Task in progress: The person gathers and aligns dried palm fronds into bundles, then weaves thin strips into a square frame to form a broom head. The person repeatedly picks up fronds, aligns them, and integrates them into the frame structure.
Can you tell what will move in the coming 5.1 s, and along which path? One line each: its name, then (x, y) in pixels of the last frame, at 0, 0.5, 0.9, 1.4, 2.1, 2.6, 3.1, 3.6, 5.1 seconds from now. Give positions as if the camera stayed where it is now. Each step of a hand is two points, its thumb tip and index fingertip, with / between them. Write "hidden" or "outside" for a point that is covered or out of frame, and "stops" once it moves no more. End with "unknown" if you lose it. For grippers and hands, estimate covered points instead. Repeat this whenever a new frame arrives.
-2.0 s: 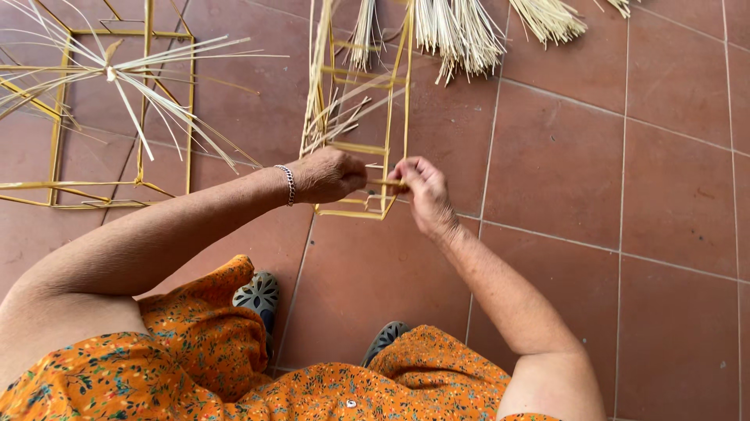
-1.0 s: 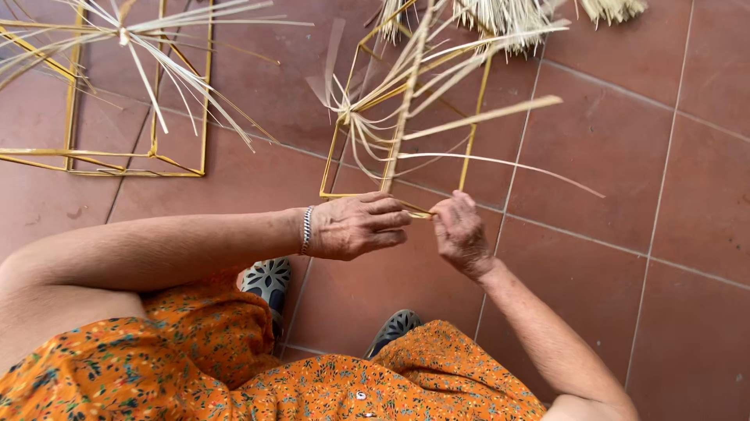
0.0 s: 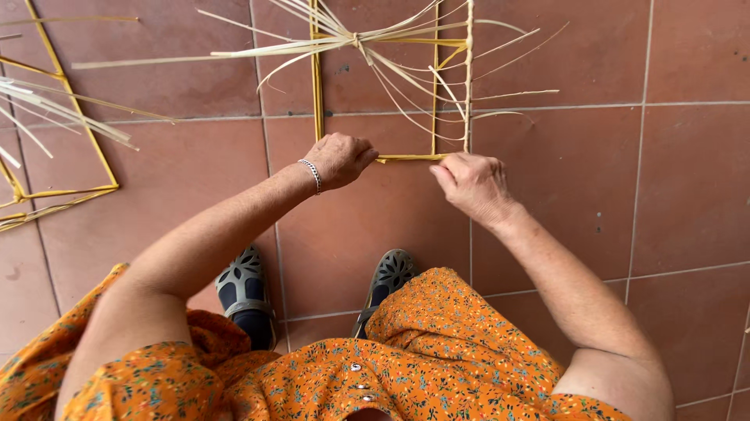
yellow wire basket frame with woven strips: (393, 64) (389, 57) (414, 57) (416, 21) outside outside (305, 30) (329, 45) (395, 56)
left hand: (371, 158)/(363, 160) (380, 155)/(375, 154) (360, 150)/(367, 142) (349, 117)/(330, 68) (445, 135)/(443, 114) (435, 148)/(435, 153) (412, 167)/(417, 179) (432, 202)/(433, 180) (366, 63)/(372, 55)
right hand: (439, 170)/(451, 174) (402, 158)/(405, 157) (445, 149)/(448, 130) (371, 130)/(374, 122) (523, 24)/(492, 32) (467, 84)/(448, 93) (406, 137)/(407, 99) (444, 106)/(436, 122) (492, 69)/(480, 84)

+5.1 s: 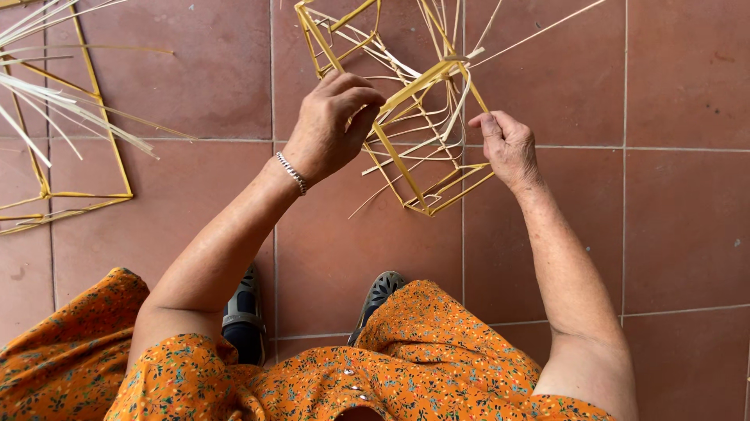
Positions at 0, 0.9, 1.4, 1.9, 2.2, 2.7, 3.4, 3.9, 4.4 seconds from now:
yellow wire basket frame with woven strips: (398, 99) (394, 87) (392, 90) (386, 107) (385, 107) (382, 110) (402, 105) (421, 106) (420, 108)
left hand: (373, 104)/(379, 97) (429, 85)/(424, 82) (441, 67)/(437, 79) (393, 117)/(393, 111) (383, 135)/(396, 100) (408, 194)/(407, 190) (383, 156)/(385, 137) (403, 167)/(391, 165) (414, 170)/(389, 171)
right hand: (483, 114)/(473, 126) (484, 113)/(479, 115) (486, 112)/(479, 120) (480, 110)/(477, 116) (482, 109)/(478, 116) (474, 129)/(487, 132) (447, 201)/(457, 202) (480, 184)/(484, 163) (424, 167)/(419, 158)

